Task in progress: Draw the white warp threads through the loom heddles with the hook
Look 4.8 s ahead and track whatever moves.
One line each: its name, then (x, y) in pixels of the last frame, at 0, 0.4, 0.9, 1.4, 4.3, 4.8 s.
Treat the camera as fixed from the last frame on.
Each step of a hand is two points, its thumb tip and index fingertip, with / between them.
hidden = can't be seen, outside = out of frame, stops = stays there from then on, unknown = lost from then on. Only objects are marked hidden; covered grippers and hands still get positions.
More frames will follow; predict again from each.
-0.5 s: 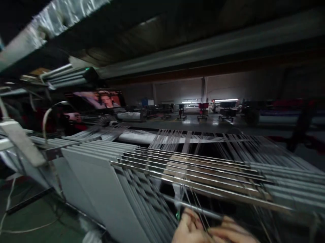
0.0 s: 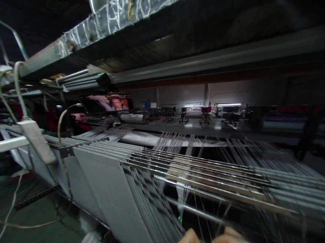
small bunch of thin metal heddles: (199, 215) (199, 221) (198, 228) (224, 231) (169, 204) (167, 199)

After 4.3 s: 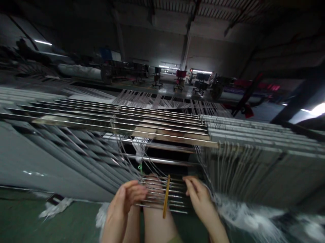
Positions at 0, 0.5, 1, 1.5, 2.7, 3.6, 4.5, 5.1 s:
yellow stick tool: (167, 196) (166, 195) (172, 199) (180, 203) stops
bunch of white warp threads: (213, 197) (195, 181) (193, 176) (190, 164) (181, 162) (178, 169) (182, 187) (188, 166)
small bunch of thin metal heddles: (124, 159) (124, 156) (154, 162) (157, 162) (157, 163) (155, 163) (165, 166) (155, 164)
left hand: (134, 186)/(145, 185) (142, 205)/(147, 190) (149, 178)/(167, 171) (144, 168)/(148, 159) (149, 165)/(152, 161) (152, 172)/(154, 167) (169, 207)/(170, 190) (158, 175)/(163, 168)

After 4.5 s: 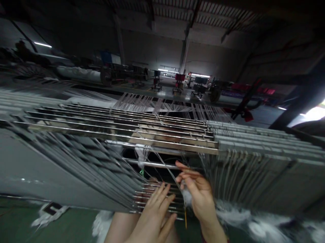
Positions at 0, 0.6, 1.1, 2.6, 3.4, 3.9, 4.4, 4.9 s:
bunch of white warp threads: (187, 194) (192, 172) (187, 168) (186, 167) (186, 174) (187, 168) (191, 181) (187, 169)
small bunch of thin metal heddles: (170, 172) (158, 169) (160, 170) (158, 168) (163, 170) (157, 167) (167, 166) (156, 167)
left hand: (172, 214)/(173, 197) (160, 180)/(166, 173) (156, 169)/(159, 167) (151, 176)/(148, 172) (150, 173)/(151, 164) (155, 176)/(160, 175) (148, 175)/(151, 177) (154, 185)/(165, 186)
right hand: (187, 178)/(183, 177) (173, 165)/(166, 162) (167, 163)/(161, 162) (169, 164)/(165, 164) (174, 166)/(171, 166) (166, 168)/(161, 167) (179, 176)/(176, 174) (164, 168)/(159, 169)

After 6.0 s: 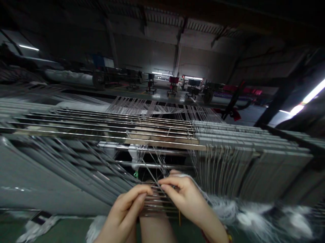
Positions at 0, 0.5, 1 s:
bunch of white warp threads: (184, 176) (203, 188) (195, 181)
small bunch of thin metal heddles: (151, 172) (162, 171) (157, 171)
left hand: (148, 197)/(156, 196) (150, 165)/(149, 160) (152, 166)/(151, 161)
right hand: (161, 184)/(154, 184) (180, 190)/(171, 187) (169, 188)/(160, 188)

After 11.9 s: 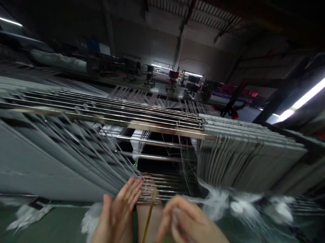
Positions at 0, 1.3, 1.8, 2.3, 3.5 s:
bunch of white warp threads: (178, 212) (191, 168) (183, 162) (179, 169) (198, 177)
small bunch of thin metal heddles: hidden (158, 164) (151, 160) (147, 164) (157, 169)
left hand: (111, 193)/(135, 180) (148, 167)/(151, 160) (157, 176)/(163, 175) (157, 186)/(162, 186) (144, 169)/(148, 158)
right hand: (167, 193)/(159, 199) (173, 175)/(169, 174) (166, 170)/(160, 170) (163, 176)/(160, 179) (175, 182)/(167, 183)

